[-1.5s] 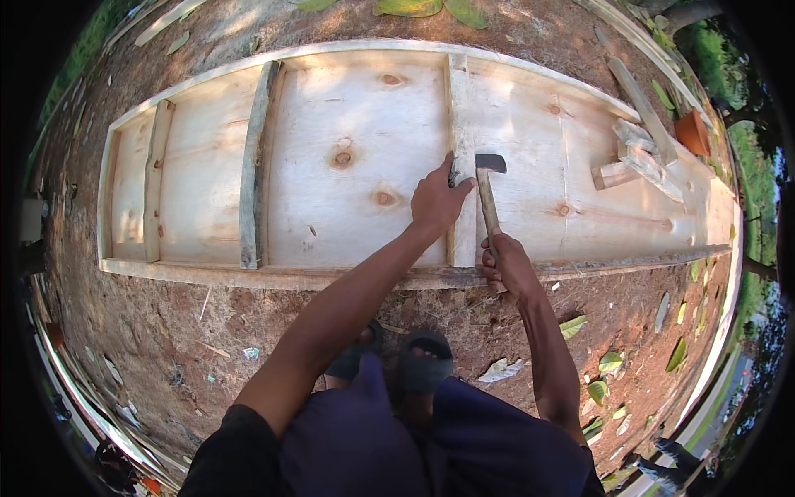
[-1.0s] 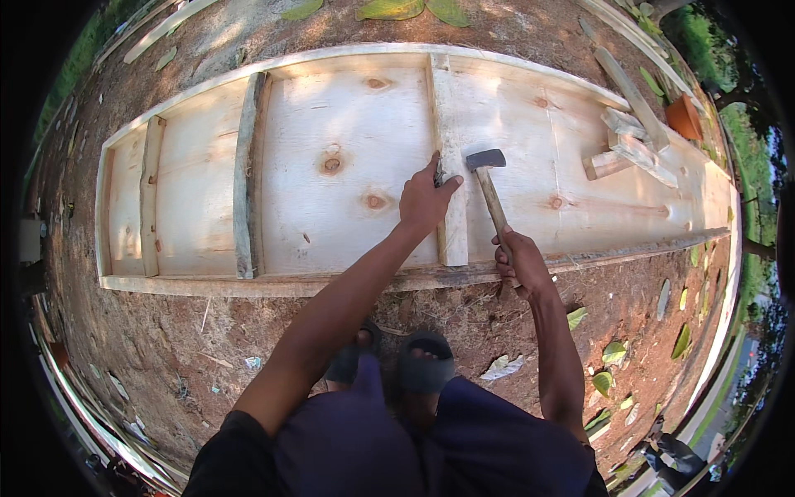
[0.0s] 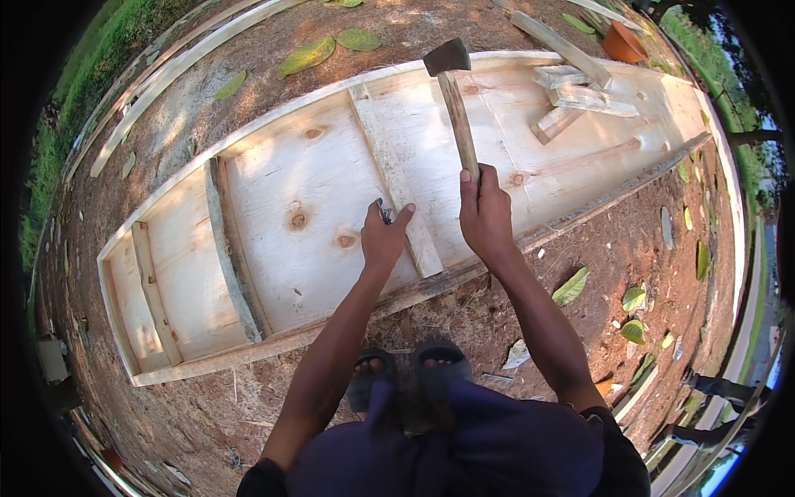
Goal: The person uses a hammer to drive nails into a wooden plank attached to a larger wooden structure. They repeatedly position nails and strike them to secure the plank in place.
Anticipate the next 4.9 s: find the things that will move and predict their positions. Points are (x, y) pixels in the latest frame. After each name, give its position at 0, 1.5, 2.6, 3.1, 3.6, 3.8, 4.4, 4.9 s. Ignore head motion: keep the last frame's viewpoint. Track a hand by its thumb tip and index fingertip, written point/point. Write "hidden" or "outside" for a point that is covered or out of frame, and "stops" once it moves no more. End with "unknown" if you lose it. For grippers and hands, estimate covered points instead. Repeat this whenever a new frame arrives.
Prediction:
hatchet-style hammer with wooden handle: (456, 106) (471, 225) (434, 246) (405, 250) (508, 236) (496, 242) (508, 255) (500, 326)
bunch of metal nails: (384, 212) (391, 206) (393, 291) (377, 305) (302, 146) (239, 104) (298, 101) hidden
single long metal nail: hidden hidden hidden (386, 283) (313, 124) (244, 85) hidden hidden
left hand: (414, 206)/(379, 202) (418, 206)/(404, 224) (411, 294)/(421, 295) (395, 302)/(394, 308) (308, 150)/(297, 159) (248, 99)/(239, 109) (304, 97)/(300, 100) (315, 107)/(316, 101)
right hand: (464, 172)/(471, 177) (486, 286)/(491, 277) (416, 320)/(416, 320) (409, 314)/(409, 307) (496, 277)/(519, 266) (485, 276)/(515, 275) (490, 286)/(524, 296) (466, 367)/(473, 388)

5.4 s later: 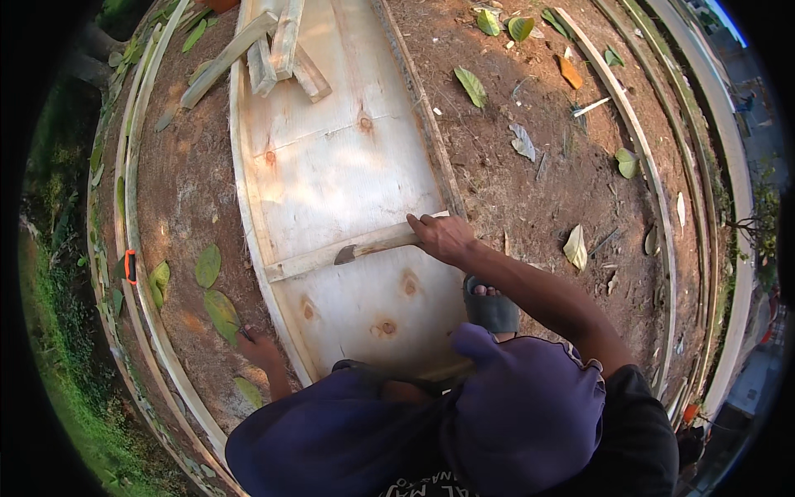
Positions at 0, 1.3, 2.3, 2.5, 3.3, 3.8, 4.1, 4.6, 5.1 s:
hatchet-style hammer with wooden handle: (373, 246) (517, 242) (570, 218) (530, 222) (537, 218) (521, 222) (621, 241) (617, 243) (625, 227)
bunch of metal nails: hidden (458, 204) (463, 207) (463, 207) (434, 182) (382, 239) stops
left hand: (247, 326)/(247, 330) (460, 212)/(452, 207) (466, 215)/(456, 210) (467, 215)/(458, 210) (448, 192)/(433, 189) (390, 251)/(376, 235) stops
right hand: (421, 240)/(414, 216) (517, 290)/(511, 297) (551, 245)/(537, 255) (537, 255)/(526, 270) (540, 250)/(529, 262) (537, 258)/(527, 268) (602, 253)/(590, 257) (597, 253)/(586, 258) (607, 240)/(597, 243)

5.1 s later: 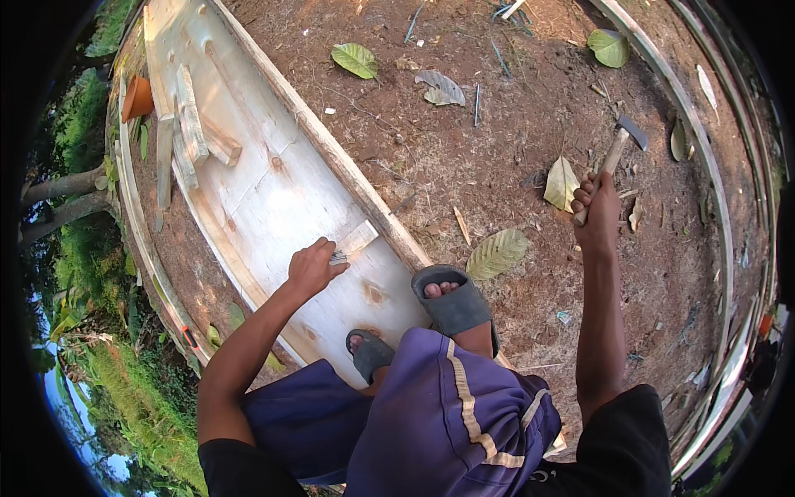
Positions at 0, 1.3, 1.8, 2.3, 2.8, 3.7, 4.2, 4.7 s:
hatchet-style hammer with wooden handle: (617, 149) (468, 196) (456, 205) (457, 206) (447, 205) (428, 219) (428, 228) (421, 220)
right hand: (596, 175)/(581, 183) (496, 236)/(494, 255) (485, 246)/(484, 265) (505, 230)/(501, 248) (478, 247)/(478, 266) (491, 236)/(487, 252) (485, 245)/(481, 262) (478, 243)/(475, 260)

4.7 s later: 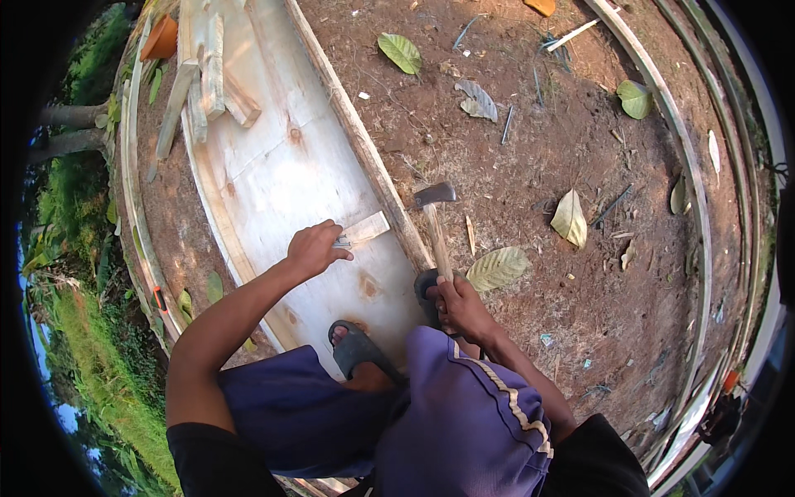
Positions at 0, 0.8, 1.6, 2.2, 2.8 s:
hatchet-style hammer with wooden handle: (435, 221) (657, 225) (531, 192) (628, 216) (668, 241)
right hand: (486, 253)/(481, 269) (618, 228)/(606, 233) (537, 244)/(527, 257) (596, 234)/(586, 238) (594, 229)/(581, 233)

